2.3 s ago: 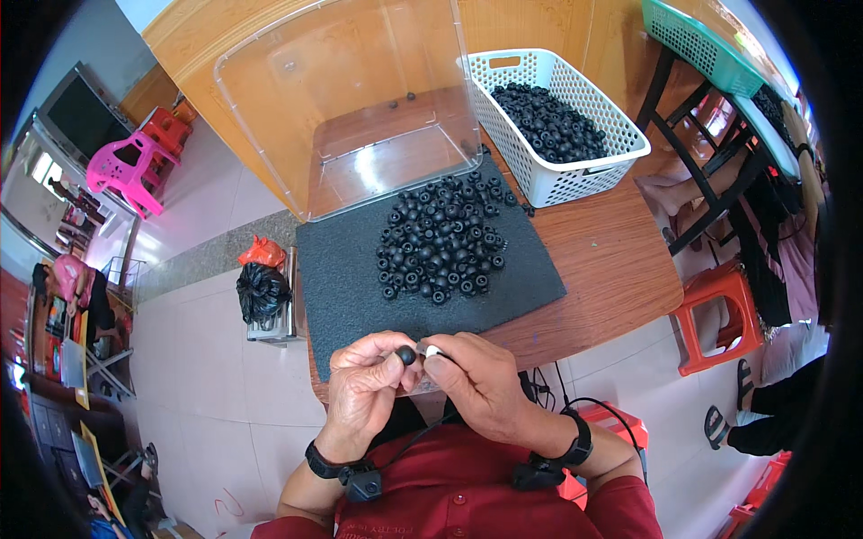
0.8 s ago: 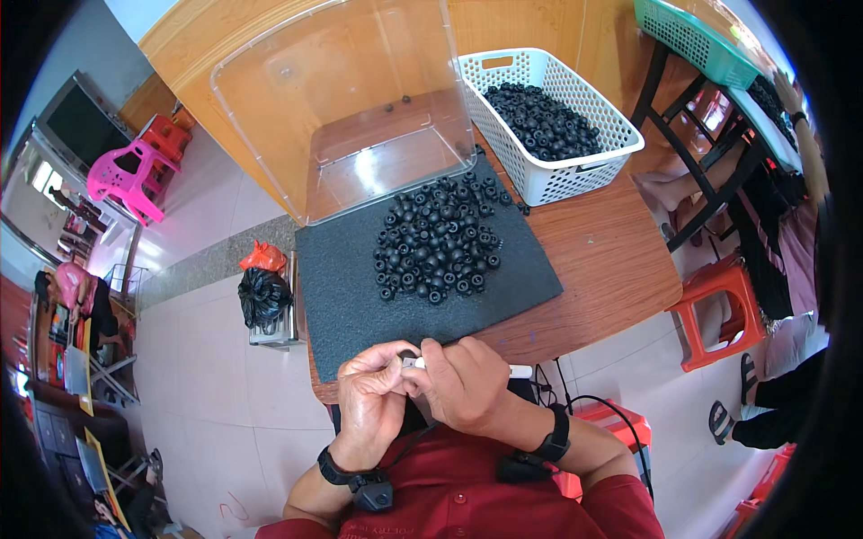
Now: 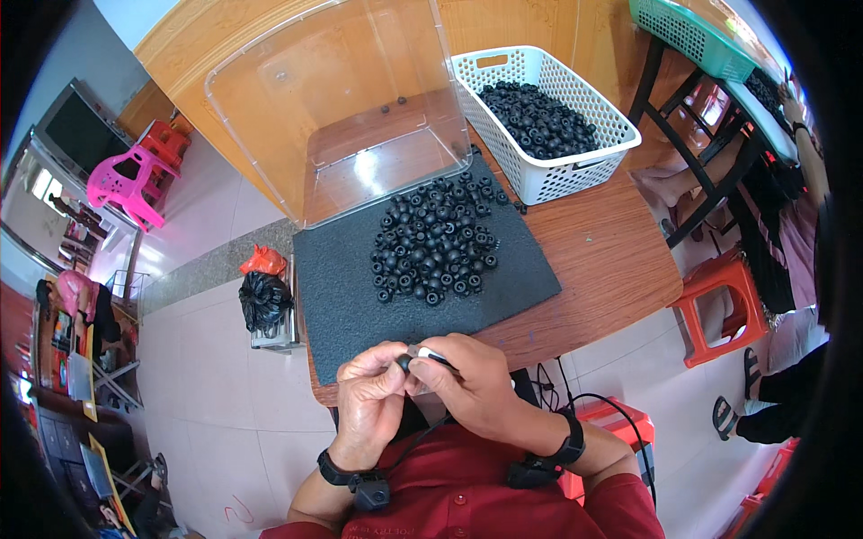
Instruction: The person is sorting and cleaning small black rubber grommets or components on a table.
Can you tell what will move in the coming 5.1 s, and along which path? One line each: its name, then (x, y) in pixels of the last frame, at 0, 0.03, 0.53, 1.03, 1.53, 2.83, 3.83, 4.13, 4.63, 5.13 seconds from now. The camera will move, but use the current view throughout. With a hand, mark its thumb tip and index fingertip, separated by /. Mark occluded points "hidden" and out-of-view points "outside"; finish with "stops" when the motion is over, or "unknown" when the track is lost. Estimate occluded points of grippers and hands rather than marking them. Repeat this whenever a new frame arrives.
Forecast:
white-handled trimming knife: (434, 356) (434, 356) (433, 358) (531, 219) (573, 162) (462, 334) (436, 345) (432, 351) stops
left hand: (393, 368)/(408, 351) (394, 368)/(408, 351) (415, 366)/(413, 350) (390, 328)/(381, 303) (389, 312)/(383, 295) (397, 336)/(398, 323) (400, 357)/(408, 338) stops
right hand: (418, 368)/(422, 355) (419, 366)/(422, 356) (416, 368)/(419, 356) (515, 223)/(517, 241) (572, 172)/(565, 161) (463, 344)/(458, 329) (436, 357)/(435, 345) (426, 363)/(430, 351) (424, 361)/(430, 346) (419, 365)/(431, 341)

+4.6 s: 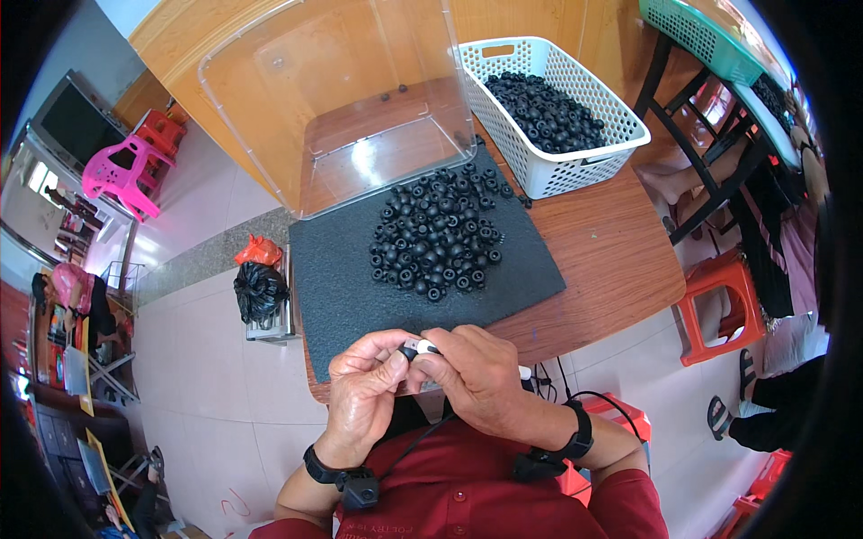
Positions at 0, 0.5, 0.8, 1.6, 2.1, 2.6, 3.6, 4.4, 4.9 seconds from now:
white-handled trimming knife: (427, 348) (428, 350) (427, 354) (445, 343) (525, 259) (596, 139) (439, 292) (423, 296) (418, 295)
left hand: (401, 355)/(410, 339) (397, 355)/(406, 339) (399, 358)/(409, 344) (411, 358)/(414, 337) (396, 322)/(389, 291) (389, 270)/(380, 249) (402, 295)/(411, 278) (381, 299)/(399, 289) (383, 300)/(398, 288)
right hand: (425, 360)/(432, 345) (420, 364)/(432, 340) (417, 369)/(434, 344) (424, 353)/(428, 353) (504, 268)/(509, 282) (579, 137)/(584, 144) (419, 302)/(423, 292) (422, 303)/(425, 295) (419, 304)/(423, 305)

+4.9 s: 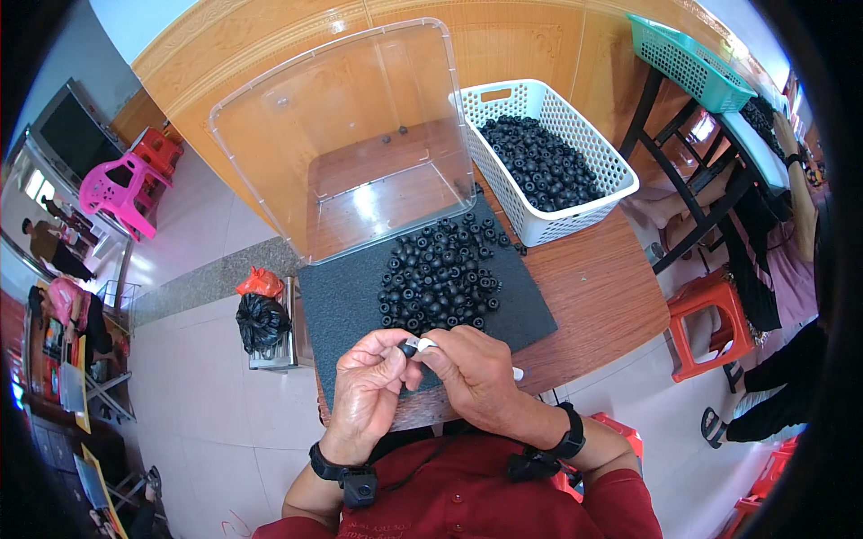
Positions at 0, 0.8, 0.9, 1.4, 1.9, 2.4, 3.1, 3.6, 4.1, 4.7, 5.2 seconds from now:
white-handled trimming knife: (427, 345) (427, 355) (422, 358) (437, 355) (445, 348) (434, 357) (436, 355) (437, 356) (449, 361) (546, 263) (598, 203)
black rubber grommet: (407, 348) (408, 355) (405, 353) (407, 357) (411, 358) (416, 356) (416, 356) (418, 357) (424, 357) hidden hidden
left hand: (396, 350)/(408, 338) (397, 356)/(409, 345) (397, 354)/(408, 344) (395, 358)/(407, 345) (400, 361)/(412, 348) (403, 356)/(415, 342) (402, 359)/(414, 344) (404, 360)/(416, 346) (416, 357)/(420, 342) (385, 348)/(382, 327) (381, 334)/(384, 319)
right hand: (429, 353)/(432, 353) (417, 366)/(432, 342) (416, 368)/(430, 347) (418, 366)/(425, 355) (429, 358)/(425, 354) (421, 370)/(434, 353) (430, 365)/(437, 349) (431, 367)/(440, 350) (426, 374)/(439, 358) (522, 267)/(528, 275) (583, 203)/(590, 200)

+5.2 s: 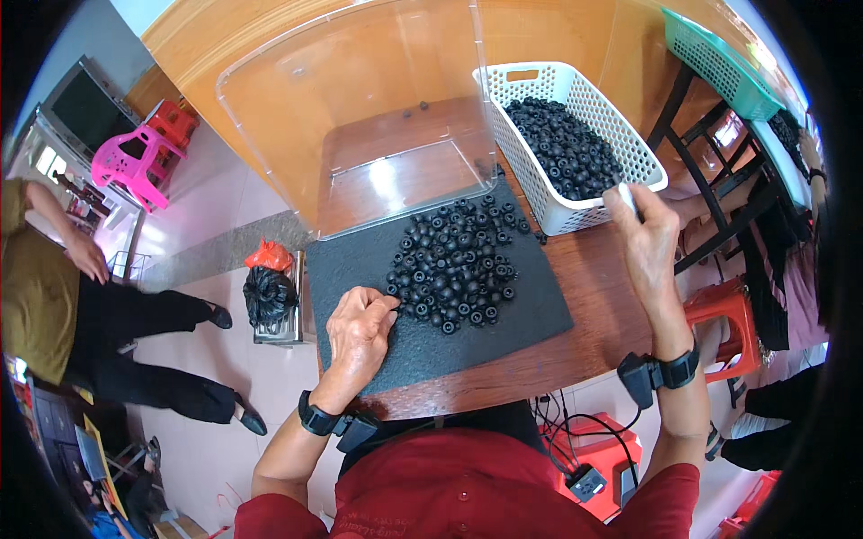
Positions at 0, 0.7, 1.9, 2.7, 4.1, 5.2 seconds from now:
white-handled trimming knife: (627, 198) (525, 328) (468, 355) (452, 351) (454, 357) (457, 356)
black rubber grommet: hidden (406, 344) (430, 354) (426, 353) (434, 359) (433, 356)
left hand: (389, 317)/(394, 300) (411, 349)/(408, 335) (423, 356)/(435, 341) (415, 352)/(429, 341) (422, 357)/(435, 347) (418, 355)/(433, 349)
right hand: (612, 196)/(619, 193) (508, 334)/(514, 325) (444, 363)/(448, 358) (453, 356)/(454, 349) (443, 367)/(466, 367) (448, 367)/(456, 353)

